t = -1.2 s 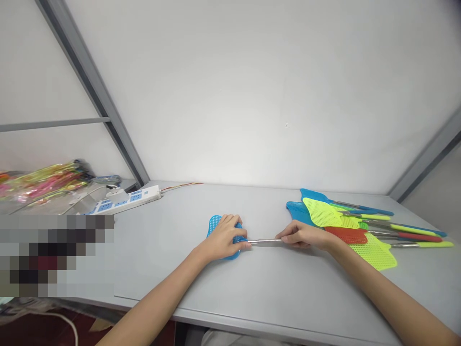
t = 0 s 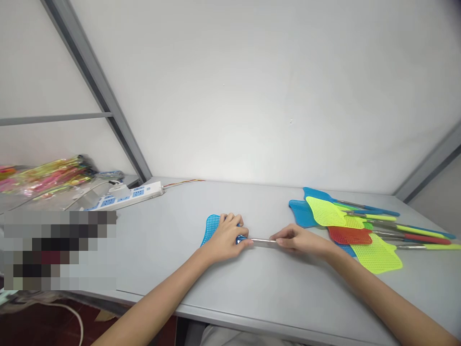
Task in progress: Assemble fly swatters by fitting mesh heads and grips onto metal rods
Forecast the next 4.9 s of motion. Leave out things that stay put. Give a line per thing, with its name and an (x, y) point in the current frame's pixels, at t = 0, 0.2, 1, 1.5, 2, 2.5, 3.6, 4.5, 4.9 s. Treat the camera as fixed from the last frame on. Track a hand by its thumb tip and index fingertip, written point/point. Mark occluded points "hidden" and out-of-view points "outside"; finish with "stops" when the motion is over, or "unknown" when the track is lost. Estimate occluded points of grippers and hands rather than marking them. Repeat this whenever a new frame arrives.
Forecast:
blue mesh swatter head: (218, 235) (210, 239) (228, 223) (227, 221) (228, 221) (227, 222) (210, 228) stops
metal rod: (265, 241) (262, 247) (270, 233) (269, 237) (269, 237) (265, 238) (265, 233) stops
left hand: (255, 243)/(246, 243) (263, 260)/(251, 249) (227, 205)/(223, 216) (228, 206)/(222, 214) (231, 208)/(223, 212) (227, 206)/(218, 198) (248, 233)/(249, 234) stops
right hand: (276, 244)/(271, 251) (271, 247)/(269, 258) (276, 236)/(275, 245) (276, 238)/(273, 249) (275, 238)/(273, 250) (272, 236)/(268, 248) (288, 209)/(291, 203) (298, 214)/(292, 209) (291, 210)/(285, 209)

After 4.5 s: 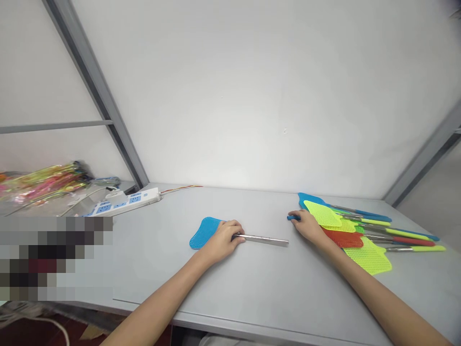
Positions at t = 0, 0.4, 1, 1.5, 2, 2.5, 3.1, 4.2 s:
blue mesh swatter head: (207, 234) (206, 233) (195, 227) (197, 223) (197, 221) (198, 222) (210, 223) (207, 244)
metal rod: (262, 238) (260, 237) (251, 223) (251, 227) (251, 227) (252, 230) (261, 241) (265, 243)
blue handle grip: (297, 219) (291, 216) (287, 228) (287, 234) (289, 237) (290, 240) (289, 251) (288, 243)
left hand: (246, 238)/(246, 239) (244, 237)/(246, 237) (231, 225)/(235, 225) (231, 227)/(236, 226) (230, 226)/(236, 225) (230, 227)/(237, 229) (244, 236)/(250, 236) (249, 244)/(251, 247)
right hand: (293, 219)/(288, 215) (286, 215)/(281, 214) (281, 225)/(276, 226) (279, 226)/(278, 234) (279, 229)/(281, 238) (279, 235)/(280, 243) (273, 239)/(274, 251) (276, 226)/(273, 235)

